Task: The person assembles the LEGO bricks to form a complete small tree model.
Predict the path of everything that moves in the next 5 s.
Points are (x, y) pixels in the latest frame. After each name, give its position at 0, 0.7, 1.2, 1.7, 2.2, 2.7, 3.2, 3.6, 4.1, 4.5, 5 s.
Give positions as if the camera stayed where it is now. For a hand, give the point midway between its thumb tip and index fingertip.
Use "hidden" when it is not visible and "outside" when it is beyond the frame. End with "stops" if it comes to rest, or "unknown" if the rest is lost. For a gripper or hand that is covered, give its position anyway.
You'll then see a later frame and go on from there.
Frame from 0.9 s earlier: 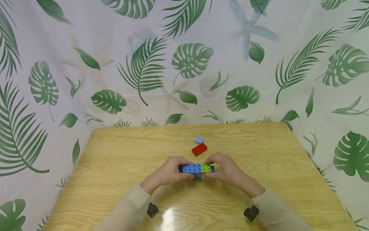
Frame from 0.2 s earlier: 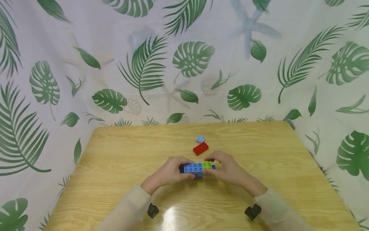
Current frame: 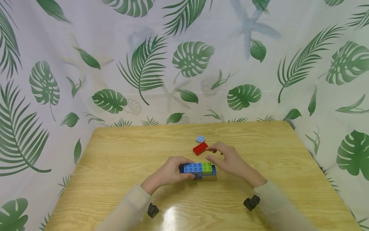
red rectangular LEGO brick: (201, 149) (201, 149) (200, 148) (200, 149) (200, 147) (199, 147) (199, 154) (199, 161) (198, 165) stops
right hand: (210, 152) (207, 144) (207, 145) (206, 146) (207, 146) (206, 146) (206, 153) (206, 159) stops

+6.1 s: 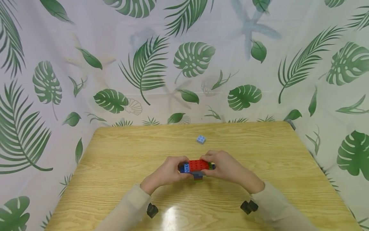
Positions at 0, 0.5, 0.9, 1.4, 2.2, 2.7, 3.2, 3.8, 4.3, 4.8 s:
right hand: (206, 162) (205, 162) (205, 162) (205, 162) (204, 162) (204, 162) (210, 140) (207, 138) stops

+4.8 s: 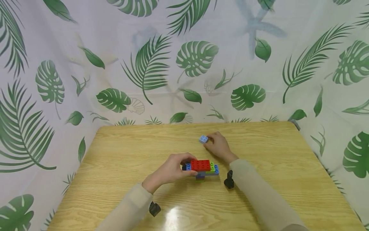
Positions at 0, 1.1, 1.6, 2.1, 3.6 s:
small light blue square LEGO brick: (204, 139) (202, 144) (202, 155) (202, 162) (201, 163)
right hand: (210, 138) (208, 143) (207, 153) (208, 160) (207, 161)

